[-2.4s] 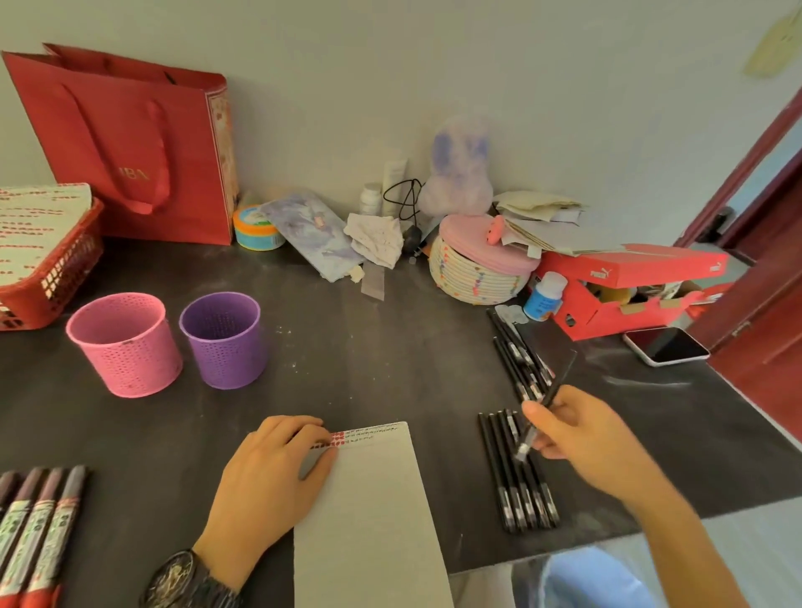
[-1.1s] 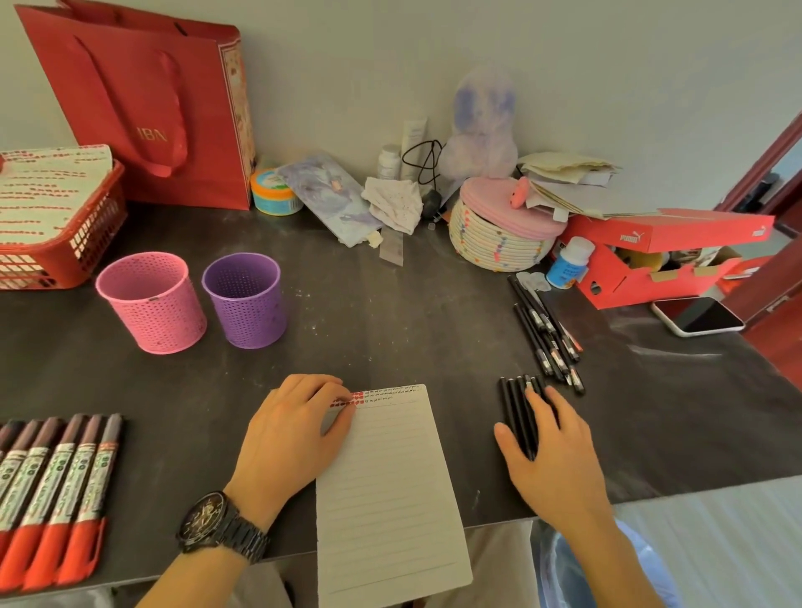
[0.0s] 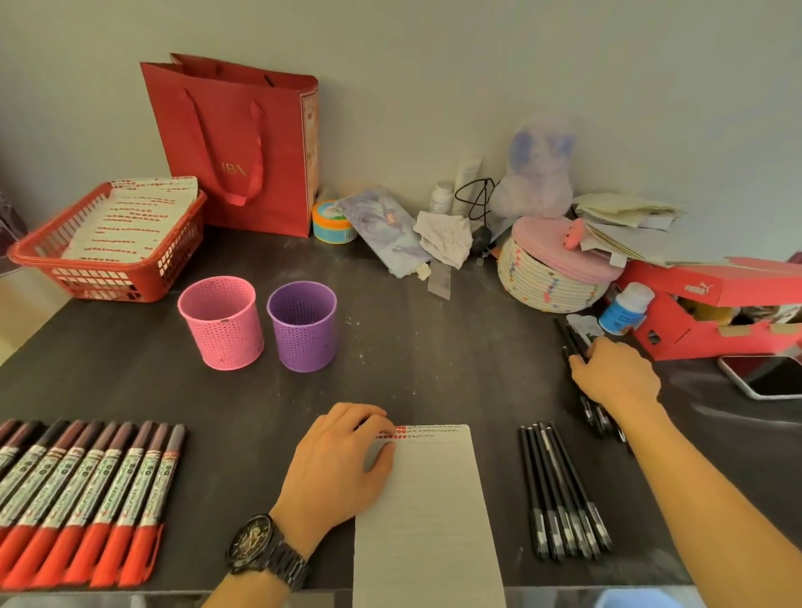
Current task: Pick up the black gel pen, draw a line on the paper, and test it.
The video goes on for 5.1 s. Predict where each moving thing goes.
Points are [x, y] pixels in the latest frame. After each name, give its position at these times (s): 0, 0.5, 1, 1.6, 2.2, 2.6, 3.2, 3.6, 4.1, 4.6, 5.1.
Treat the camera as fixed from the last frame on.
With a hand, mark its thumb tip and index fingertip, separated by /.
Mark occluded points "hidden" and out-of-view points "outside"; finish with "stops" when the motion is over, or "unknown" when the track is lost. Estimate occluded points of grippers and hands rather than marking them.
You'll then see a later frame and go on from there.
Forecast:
black gel pen: [574, 366] [518, 340] [440, 426] [437, 433] [461, 424] [480, 440] [470, 439] [465, 439] [468, 440] [468, 439] [484, 441]
left hand: [392, 441]/[395, 428] [402, 450]/[399, 425] [410, 453]/[399, 430] [401, 441]/[371, 467] [415, 463]/[383, 432] [381, 501]/[369, 456] [384, 501]/[355, 481] stops
right hand: [579, 357]/[597, 358] [525, 365]/[523, 346] [408, 442]/[411, 427] [409, 437]/[401, 437] [447, 415]/[438, 423] [443, 410]/[437, 427] [431, 424]/[438, 455] [427, 425]/[434, 454] [430, 427]/[438, 455] [431, 427]/[440, 456] [458, 409]/[447, 438]

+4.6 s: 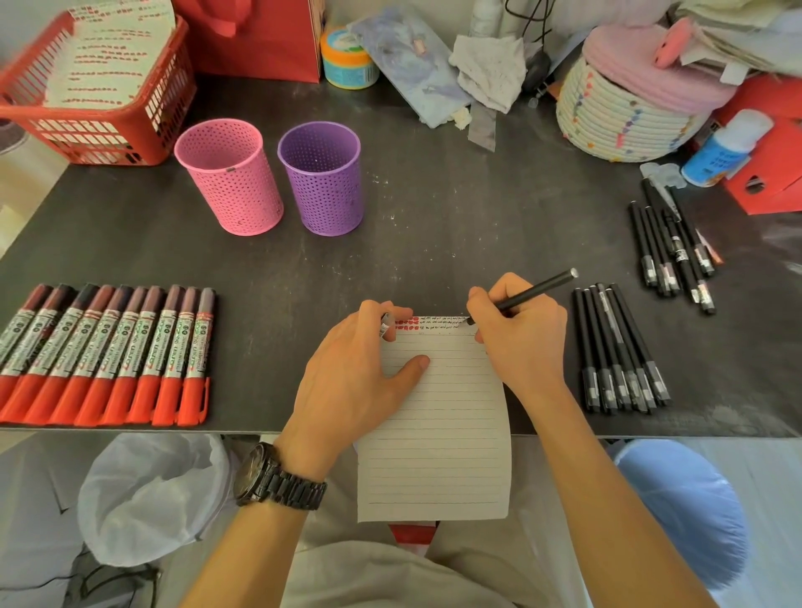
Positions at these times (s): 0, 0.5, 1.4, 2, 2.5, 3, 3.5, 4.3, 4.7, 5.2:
lined paper sheet: [435, 416] [435, 416] [449, 411] [446, 411] [446, 411] [438, 399] [433, 394] stops
black gel pen: [520, 297] [542, 295] [515, 319] [490, 326] [476, 325] [608, 284] [688, 336] [653, 342] stops
left hand: [428, 357]/[391, 339] [431, 362]/[396, 338] [403, 328]/[399, 338] [413, 337]/[412, 322] [418, 342]/[424, 323] [411, 348]/[407, 321] [413, 348]/[410, 328] stops
right hand: [475, 289]/[486, 317] [510, 265]/[495, 298] [494, 312]/[488, 314] [479, 318]/[471, 325] [442, 321]/[438, 318] [600, 276]/[587, 287] [654, 339]/[681, 316] [654, 327]/[663, 341] [652, 326]/[651, 332] [646, 323]/[650, 322]

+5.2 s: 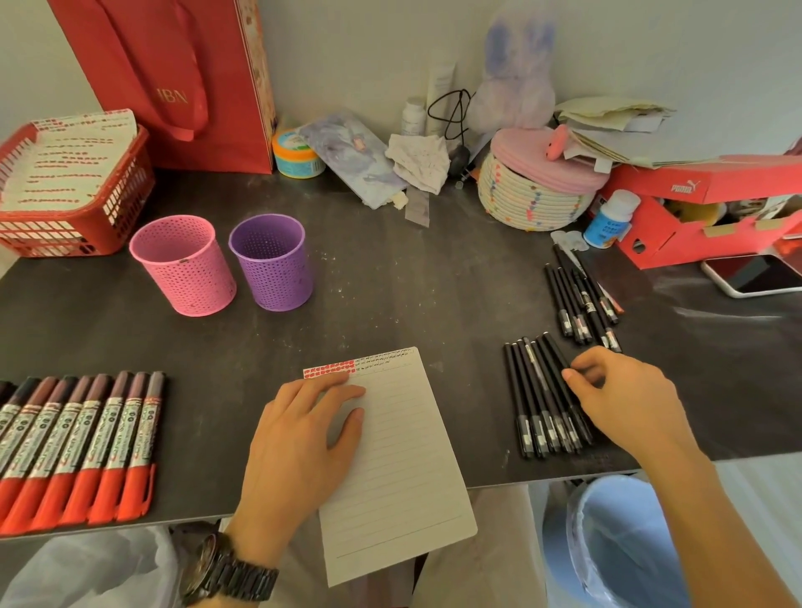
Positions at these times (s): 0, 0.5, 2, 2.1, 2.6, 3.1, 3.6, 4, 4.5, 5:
black gel pen: [558, 300] [558, 300] [545, 279] [531, 273] [432, 372] [448, 359] [452, 324] stops
left hand: [356, 412]/[357, 394] [355, 412]/[356, 395] [357, 413]/[359, 386] [357, 410]/[360, 384] [393, 396]/[404, 372] [395, 390]/[351, 406] [380, 379]/[371, 366] [382, 381]/[373, 370] [380, 381]/[357, 378] [380, 380]/[369, 372]
right hand: [567, 369]/[571, 368] [569, 371]/[573, 370] [546, 295]/[556, 312] [528, 291]/[532, 303] [403, 378]/[392, 372] [431, 350]/[416, 365] [412, 309]/[415, 330] [413, 325]/[421, 344] stops

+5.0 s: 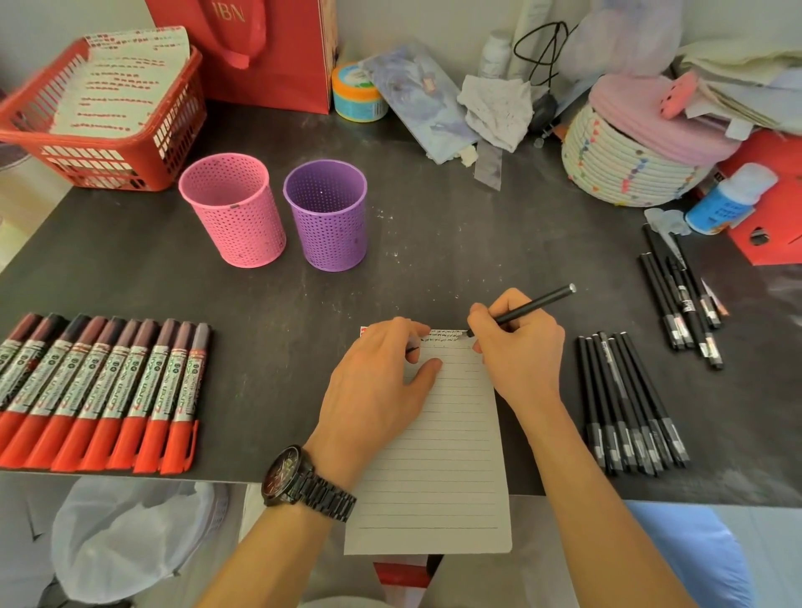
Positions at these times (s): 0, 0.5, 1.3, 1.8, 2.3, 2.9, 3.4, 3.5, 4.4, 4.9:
black gel pen: [518, 312] [519, 311] [524, 341] [508, 348] [492, 335] [737, 369] [676, 387] [663, 390] [664, 402] [664, 402]
black gel pen: [660, 301] [660, 301] [660, 301] [660, 301] [660, 301] [660, 301] [660, 301] [660, 301] [660, 289] [648, 268]
left hand: [435, 362]/[427, 354] [435, 363]/[415, 360] [431, 344]/[435, 331] [441, 354]/[443, 331] [451, 363]/[450, 330] [447, 370]/[429, 322] [447, 370]/[427, 323] [447, 369]/[427, 322] [449, 372]/[437, 341] [448, 371]/[437, 346]
right hand: [477, 305]/[483, 327] [479, 300]/[485, 325] [514, 326]/[498, 336] [490, 338]/[476, 341] [456, 347]/[454, 334] [700, 377]/[698, 376] [670, 393]/[664, 370] [667, 395]/[657, 369] [671, 308]/[689, 302] [659, 295]/[661, 306]

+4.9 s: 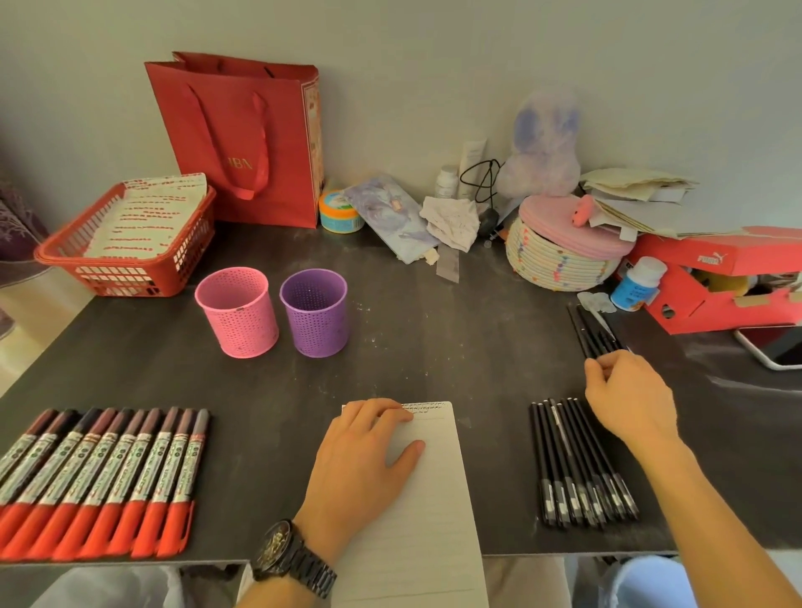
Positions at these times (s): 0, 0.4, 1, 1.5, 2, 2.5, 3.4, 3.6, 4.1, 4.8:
black gel pen: [581, 341] [482, 398] [458, 428] [513, 409] [483, 386] [477, 387] [479, 386] [482, 384] [496, 413] [468, 415]
left hand: [419, 439]/[410, 418] [432, 454]/[420, 413] [426, 440]/[394, 465] [428, 444]/[410, 416] [428, 445]/[411, 407] [425, 443]/[408, 407] [426, 443]/[410, 408] [419, 426]/[410, 407] [409, 422]/[410, 416] [414, 431]/[416, 411]
right hand: [591, 363]/[596, 372] [456, 415]/[449, 413] [438, 428]/[432, 433] [483, 386]/[481, 399] [448, 377]/[455, 401] [445, 379]/[452, 402] [449, 379]/[454, 402] [449, 375]/[456, 398] [476, 402]/[464, 412] [456, 405]/[445, 418]

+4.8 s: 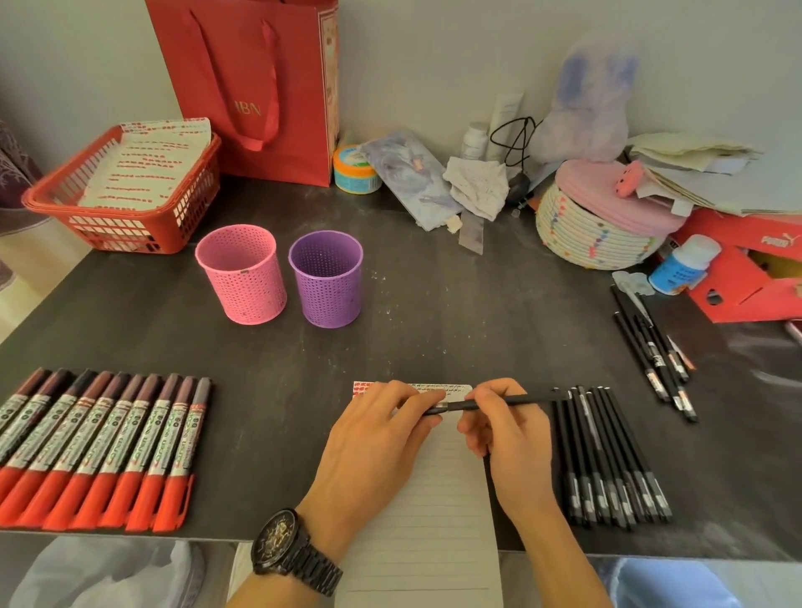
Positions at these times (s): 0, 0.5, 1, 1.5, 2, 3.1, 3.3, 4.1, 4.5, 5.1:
black gel pen: [494, 402] [486, 400] [664, 388] [661, 446] [648, 449] stops
black gel pen: [640, 356] [640, 356] [640, 356] [640, 356] [646, 352] [503, 393] [487, 402] [484, 424] [508, 415] [522, 380]
left hand: [432, 415]/[434, 392] [434, 412]/[436, 400] [427, 418]/[414, 363] [424, 417]/[413, 365] [424, 418]/[418, 377] [432, 427]/[430, 402] [457, 443]/[443, 406] [450, 432]/[411, 458] [460, 436]/[410, 444] [450, 438]/[420, 416]
right hand: [479, 390]/[466, 403] [438, 401]/[443, 401] [634, 404]/[649, 421] [645, 445]/[657, 442] [648, 377]/[663, 387] [474, 406]/[467, 405] [457, 411]/[455, 409] [464, 410]/[454, 430] [511, 394]/[494, 412] [483, 354]/[482, 379]

